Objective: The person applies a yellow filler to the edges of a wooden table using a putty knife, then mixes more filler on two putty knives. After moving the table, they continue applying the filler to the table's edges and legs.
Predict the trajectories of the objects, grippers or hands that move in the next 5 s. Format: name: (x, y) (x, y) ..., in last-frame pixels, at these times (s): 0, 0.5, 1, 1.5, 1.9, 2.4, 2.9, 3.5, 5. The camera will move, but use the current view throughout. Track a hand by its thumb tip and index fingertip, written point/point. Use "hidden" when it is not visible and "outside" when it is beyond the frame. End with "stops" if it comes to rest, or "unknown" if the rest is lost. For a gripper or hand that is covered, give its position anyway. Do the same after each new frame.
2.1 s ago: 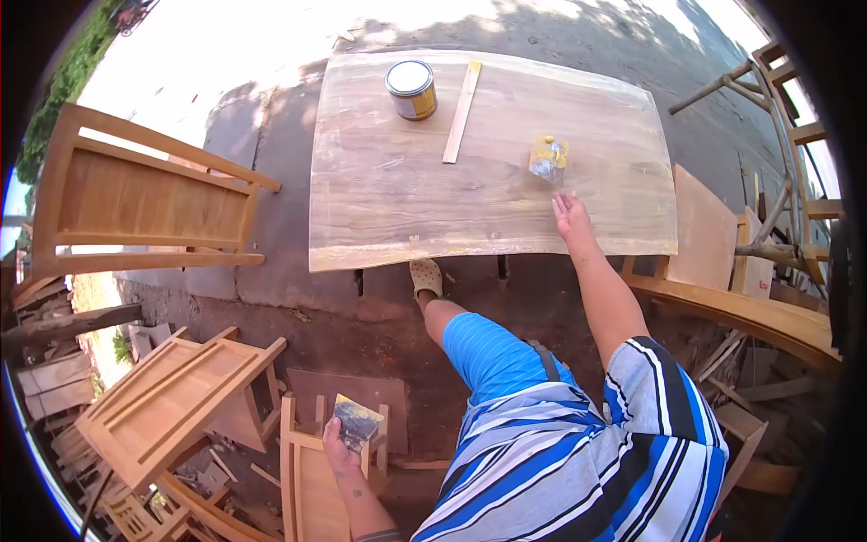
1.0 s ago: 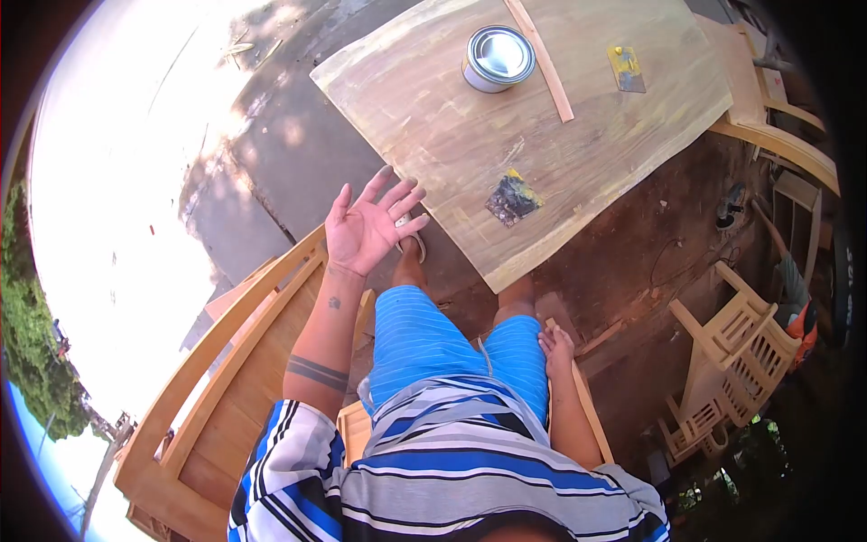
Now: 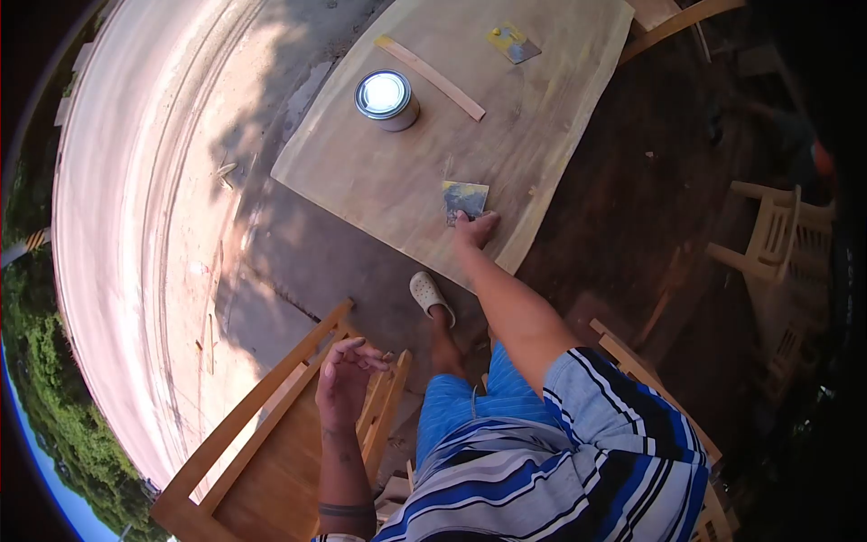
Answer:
dark metal putty knife: (465, 202) (490, 385) (504, 463) (516, 427) (506, 406) (484, 268) (480, 219) stops
wooden headboard panel: (278, 454) (278, 454) (278, 454) (278, 454) (278, 454) (278, 454) (278, 454) (278, 454) outside
left hand: (324, 366)/(357, 341) outside/(265, 538) outside (347, 530)/(335, 530) (338, 532)/(328, 531) (343, 364)/(342, 353) (332, 418)/(329, 408) outside outside
right hand: (456, 213)/(483, 215) (516, 417)/(493, 387) outside outside outside/(507, 525) (492, 287)/(494, 279) (498, 270)/(503, 261) (296, 374)/(287, 355) outside

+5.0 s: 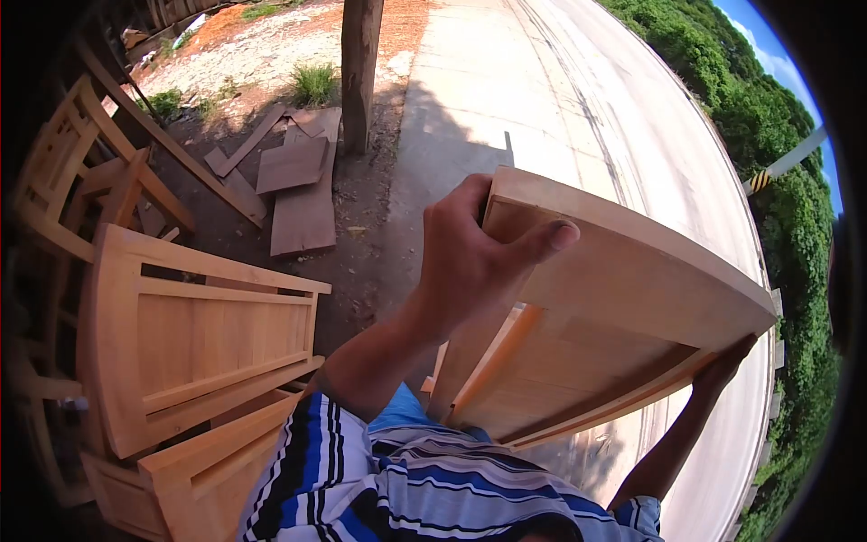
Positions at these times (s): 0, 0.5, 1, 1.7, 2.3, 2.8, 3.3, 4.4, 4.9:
wooden headboard panel: (596, 325) (530, 190) (494, 178) (472, 144) stops
left hand: (578, 238)/(534, 198) (456, 86)/(438, 87) (478, 80)/(471, 86) (465, 529)/(458, 531) (580, 517)/(571, 501) unknown
right hand: (754, 340)/(748, 326) (666, 209)/(659, 198) (618, 173)/(604, 166) (533, 160)/(535, 145) outside unknown

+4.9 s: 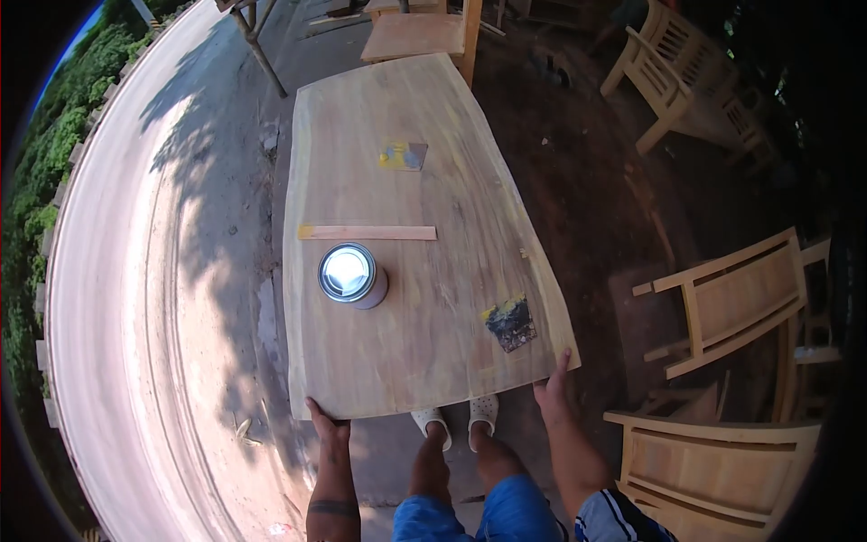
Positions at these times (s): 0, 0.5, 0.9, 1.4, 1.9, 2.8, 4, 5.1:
dark metal putty knife: (509, 324) (509, 324) (509, 324) (509, 324) (509, 324) (518, 325) (487, 303) (520, 233)
putty knife covered in yellow filler: (402, 156) (402, 156) (402, 156) (402, 156) (402, 156) (402, 156) (421, 150) (455, 147)
left hand: (304, 398)/(321, 388) (298, 409)/(319, 397) (292, 410)/(313, 397) (298, 413)/(321, 406) (452, 406)/(446, 406) (531, 340)/(518, 345) (509, 303)/(489, 305) (525, 215)/(505, 219)
right hand: (571, 351)/(551, 346) (578, 347)/(554, 344) (580, 347)/(557, 344) (579, 350)/(558, 348) (627, 409)/(622, 411) (613, 214)/(610, 216) (431, 138)/(422, 145) (446, 130)/(440, 144)

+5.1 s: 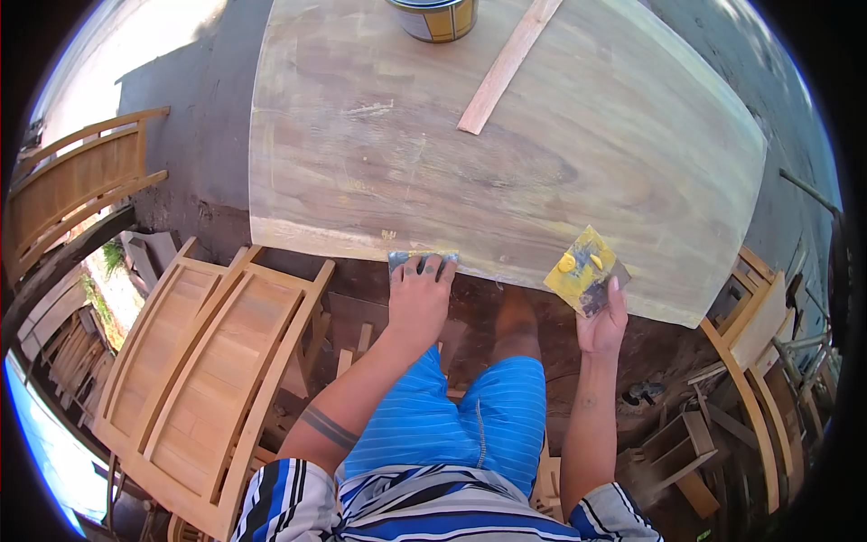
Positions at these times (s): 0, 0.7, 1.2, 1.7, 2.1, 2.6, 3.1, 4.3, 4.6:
dark metal putty knife: (423, 264) (489, 387) (471, 431) (475, 435) (417, 318) (433, 299) (456, 296) (419, 311) (430, 308)
putty knife covered in yellow filler: (587, 271) (531, 345) (514, 405) (543, 397) (578, 364) (581, 315) (574, 292) (539, 250) (561, 251)
left hand: (437, 287)/(451, 260) (487, 402)/(489, 386) (474, 444)/(469, 434) (478, 446)/(466, 431) (438, 322)/(430, 302) (464, 316)/(448, 286) (483, 306)/(469, 280) (442, 328)/(432, 297) unknown
right hand: (617, 281)/(608, 255) (556, 343)/(539, 327) (528, 407)/(517, 398) (558, 402)/(548, 389) (595, 368)/(585, 355) (597, 308)/(584, 297) (588, 282)/(575, 271) (554, 249)/(545, 237) (575, 248)/(566, 236)

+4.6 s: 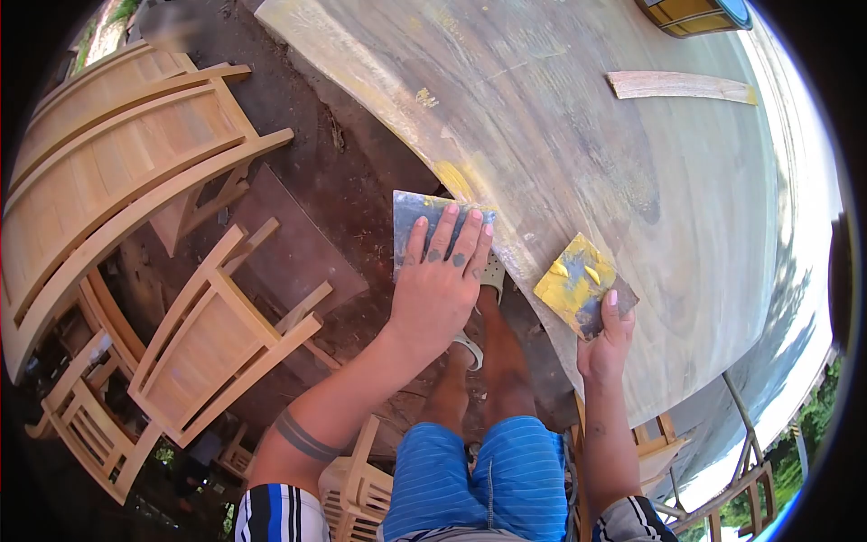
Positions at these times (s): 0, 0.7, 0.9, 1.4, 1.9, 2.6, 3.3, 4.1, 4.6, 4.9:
dark metal putty knife: (408, 233) (440, 250) (400, 172) (391, 201) (470, 293) (475, 341) (370, 425) (357, 464) (347, 473) (394, 445)
putty knife covered in yellow filler: (584, 285) (590, 290) (589, 291) (592, 293) (590, 290) (551, 299) (453, 404) (379, 467) (421, 447) (554, 441)
right hand: (616, 293)/(609, 273) (621, 298)/(614, 279) (618, 299)/(610, 280) (622, 300)/(614, 282) (620, 298)/(610, 279) (588, 299)/(573, 277) (471, 411)/(468, 384) (393, 478)/(389, 458) (441, 462)/(433, 440) (565, 448)/(556, 430)

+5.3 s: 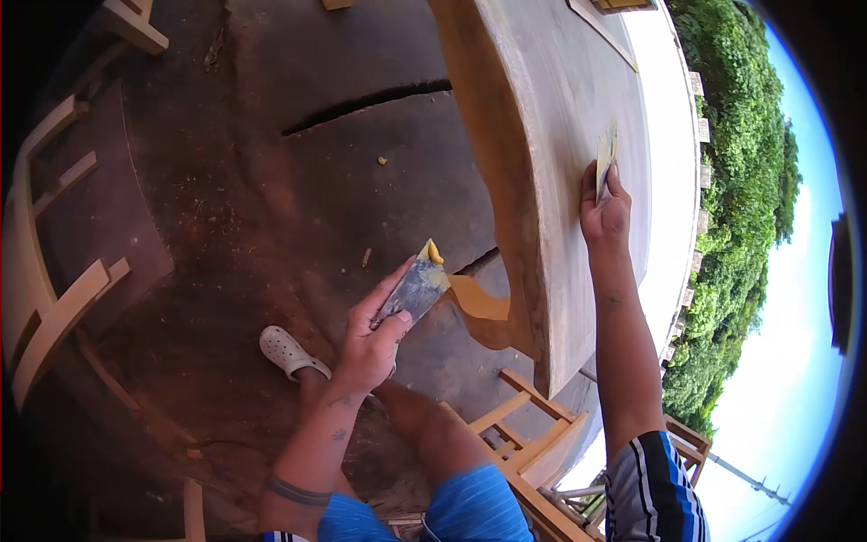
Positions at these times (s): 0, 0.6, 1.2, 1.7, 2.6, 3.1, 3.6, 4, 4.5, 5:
dark metal putty knife: (417, 287) (509, 263) (488, 148) (469, 122) (511, 282) (492, 165) (480, 156) (502, 291) (500, 261) (508, 281)
putty knife covered in yellow filler: (604, 165) (611, 156) (595, 137) (589, 133) (591, 137) (593, 140) (598, 135) (592, 136) stops
left hand: (407, 317)/(415, 264) (487, 283)/(512, 252) (454, 188)/(493, 151) (455, 151)/(493, 111) (487, 297)/(526, 293) (475, 197)/(503, 164) (456, 169)/(498, 143) (472, 287)/(511, 281) (470, 278)/(507, 262) (492, 301)/(527, 296)
right hand: (613, 169)/(605, 157) (612, 165)/(604, 148) (612, 153)/(604, 133) stops

